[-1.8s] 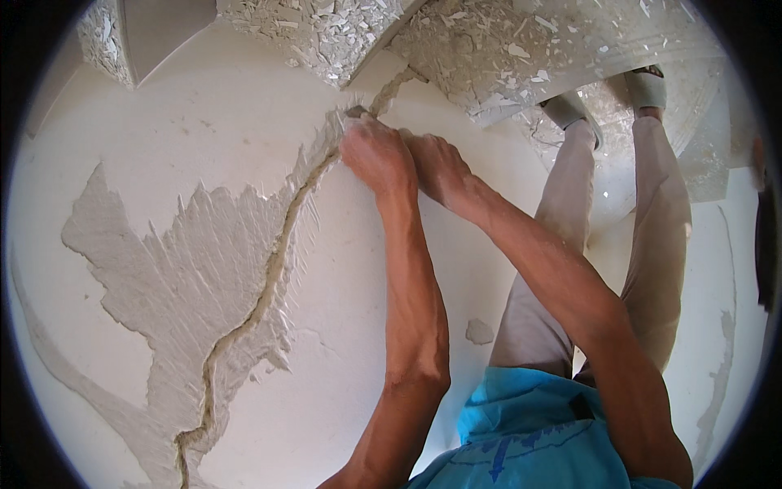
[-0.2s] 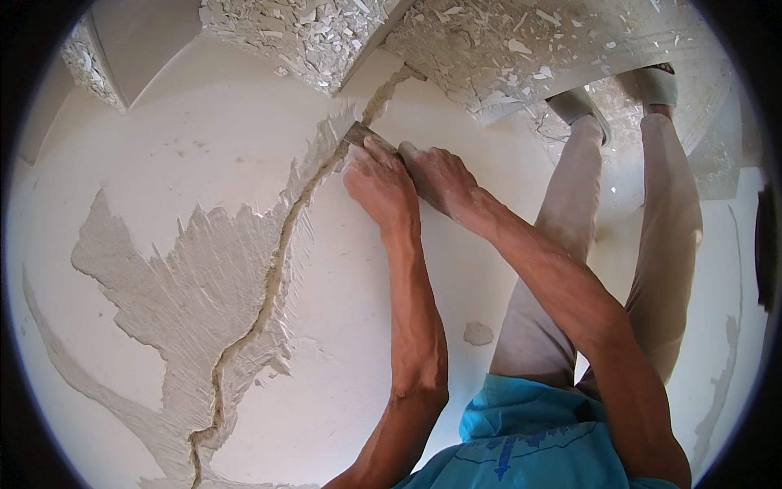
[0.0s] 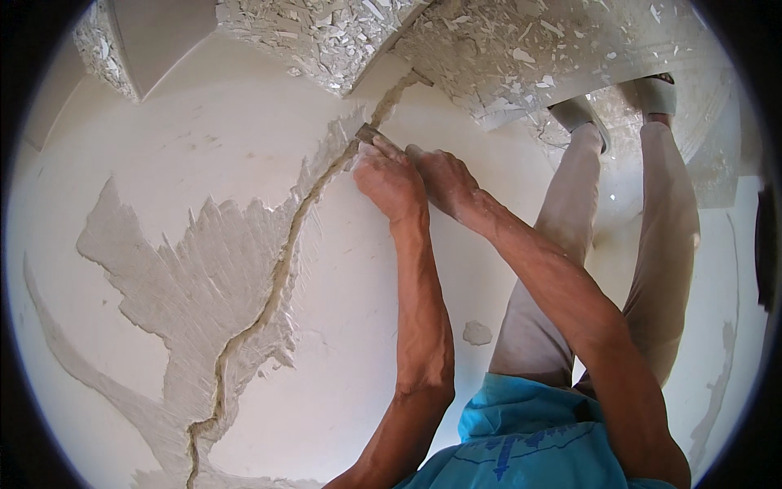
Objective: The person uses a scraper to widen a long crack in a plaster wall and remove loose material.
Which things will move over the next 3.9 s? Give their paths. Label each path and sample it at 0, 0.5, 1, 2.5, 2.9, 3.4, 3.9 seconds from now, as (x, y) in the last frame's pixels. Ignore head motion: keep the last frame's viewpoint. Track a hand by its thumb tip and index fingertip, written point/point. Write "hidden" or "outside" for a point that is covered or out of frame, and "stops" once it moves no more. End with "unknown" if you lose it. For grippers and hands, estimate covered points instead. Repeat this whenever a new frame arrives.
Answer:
metal scraper with black and yellow handle: (390, 144) (385, 139) (386, 119) (397, 138) (400, 137) (389, 148) (391, 156)
left hand: (380, 137)/(385, 153) (372, 133)/(375, 147) (381, 114)/(384, 128) (384, 129)/(388, 143) (379, 126)/(384, 143) (366, 139)/(379, 162) (361, 137)/(373, 156)
right hand: (414, 170)/(419, 166) (414, 162)/(417, 161) (421, 150)/(424, 148) (422, 158)/(426, 155) (429, 157)/(429, 148) (433, 189)/(405, 152) (427, 189)/(400, 154)

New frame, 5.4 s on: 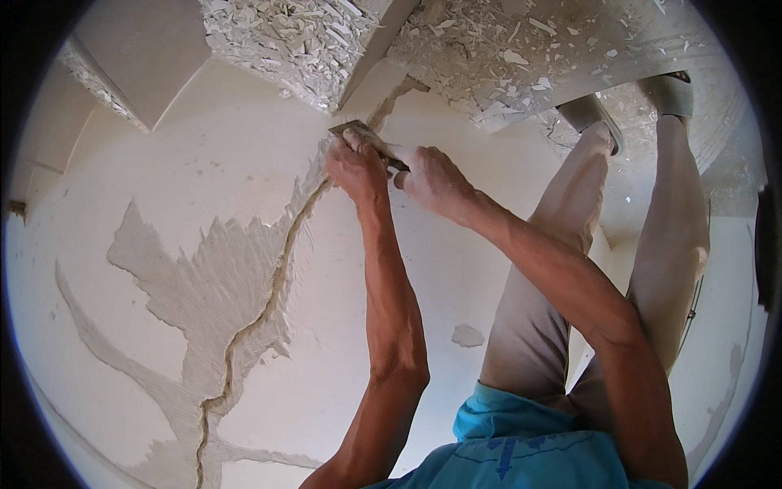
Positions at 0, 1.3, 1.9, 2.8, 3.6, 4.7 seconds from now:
metal scraper with black and yellow handle: (379, 149) (390, 155) (384, 163) (385, 162) (393, 155) (404, 151)
left hand: (347, 133)/(354, 138) (373, 140)/(379, 157) (363, 151)/(375, 171) (366, 150)/(379, 168) (384, 176)/(397, 168) (585, 249)/(575, 232)
right hand: (411, 176)/(385, 148) (412, 177)/(402, 156) (409, 192)/(394, 161) (408, 184)/(393, 157) (414, 174)/(403, 152) (428, 165)/(430, 153)

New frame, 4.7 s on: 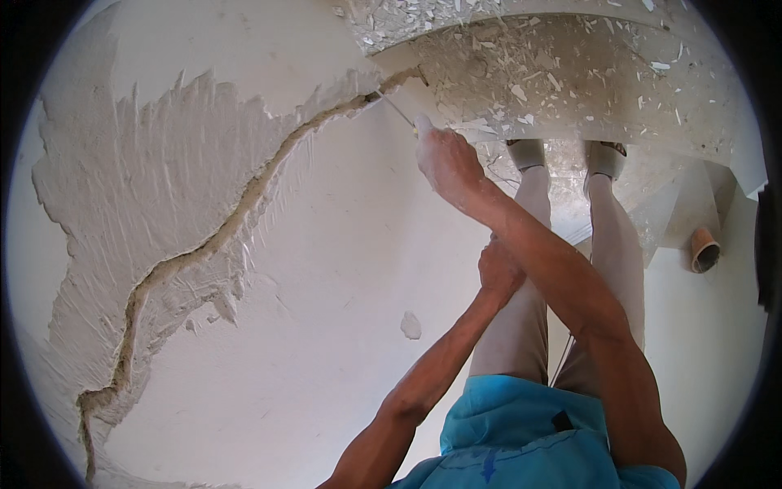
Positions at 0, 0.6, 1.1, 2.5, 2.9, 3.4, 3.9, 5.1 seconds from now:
metal scraper with black and yellow handle: (408, 121) (392, 102) (416, 92) (426, 86) (423, 105) (428, 73) (425, 111) (430, 90)
left hand: (531, 252)/(518, 240) (540, 252)/(524, 231) (528, 246)/(506, 224) (518, 240)/(501, 222) (520, 241)/(501, 222) (522, 243)/(501, 225) (525, 254)/(511, 240) (521, 253)/(505, 233)
right hand: (429, 141)/(429, 132) (406, 133)/(412, 131) (428, 119)/(430, 113) (425, 118)/(431, 119) (437, 127)/(441, 120) (443, 98)/(447, 94) (430, 134)/(436, 128) (434, 112)/(441, 111)

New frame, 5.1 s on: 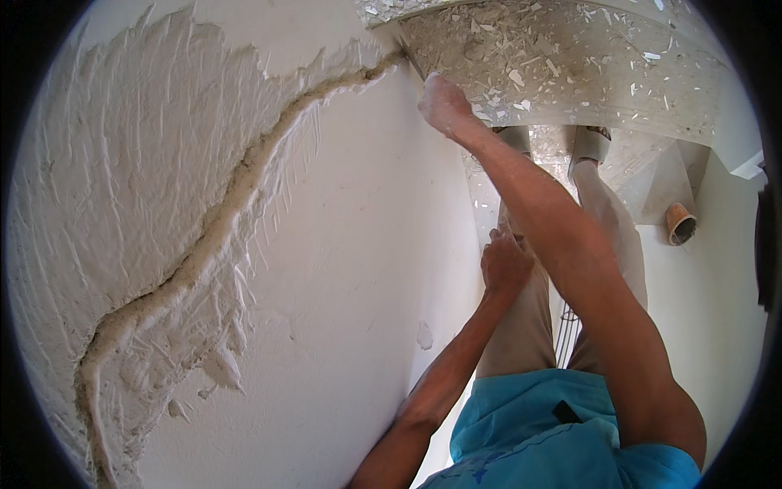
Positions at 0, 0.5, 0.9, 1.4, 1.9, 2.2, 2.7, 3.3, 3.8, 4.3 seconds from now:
metal scraper with black and yellow handle: (419, 73) (442, 74) (439, 104) (435, 103) (446, 110) (425, 102) (416, 94) (426, 99) (422, 87) (420, 100)
right hand: (424, 97)/(430, 96) (445, 94)/(449, 99) (459, 120)/(461, 114) (460, 122)/(463, 123) (473, 133)/(474, 130) (468, 130)/(469, 128) (444, 120)/(445, 121) (478, 135)/(474, 130) (450, 107)/(438, 88) (464, 135)/(462, 126)

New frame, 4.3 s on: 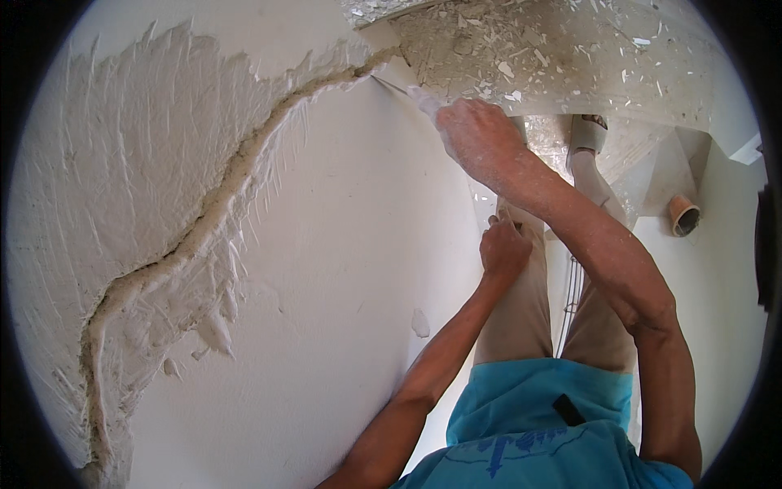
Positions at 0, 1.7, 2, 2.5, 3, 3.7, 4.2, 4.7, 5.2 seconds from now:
metal scraper with black and yellow handle: (408, 94) (422, 86) (419, 87) (423, 86) (426, 87) (432, 77) (430, 73) (428, 67) (433, 73)
right hand: (451, 125)/(450, 116) (447, 109)/(452, 111) (446, 107)/(448, 107) (451, 102)/(452, 104) (442, 94)/(445, 95) (452, 89)/(451, 87) (448, 70)/(443, 66) stops

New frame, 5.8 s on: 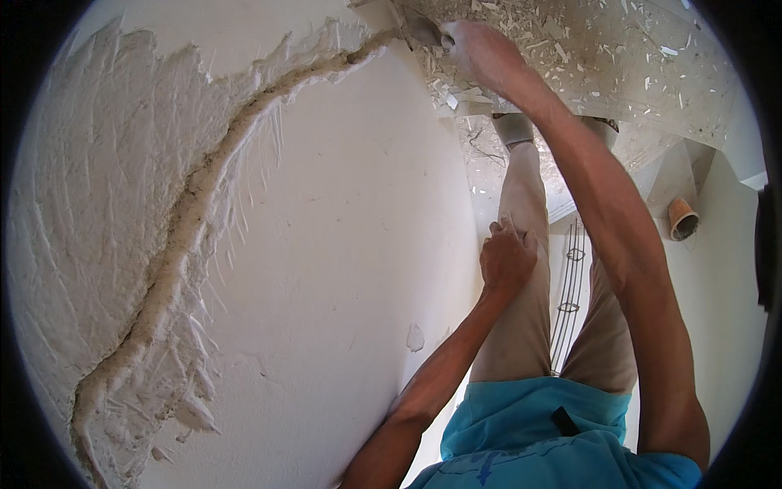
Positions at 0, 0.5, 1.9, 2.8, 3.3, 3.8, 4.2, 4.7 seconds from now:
metal scraper with black and yellow handle: (440, 39) (447, 60) (430, 86) (422, 90) (412, 80) (441, 84) (411, 75) (388, 62)
left hand: (533, 235)/(505, 216) (532, 236)/(505, 215) (528, 241)/(513, 230) (526, 241)/(515, 233) (527, 246)/(518, 239) (525, 239)/(517, 230) stops
right hand: (451, 51)/(448, 45) (473, 85)/(452, 46) (446, 106)/(426, 84) (441, 108)/(426, 100) (418, 90)/(413, 89) (455, 117)/(442, 76) (447, 113)/(422, 62) (425, 116)/(404, 67)

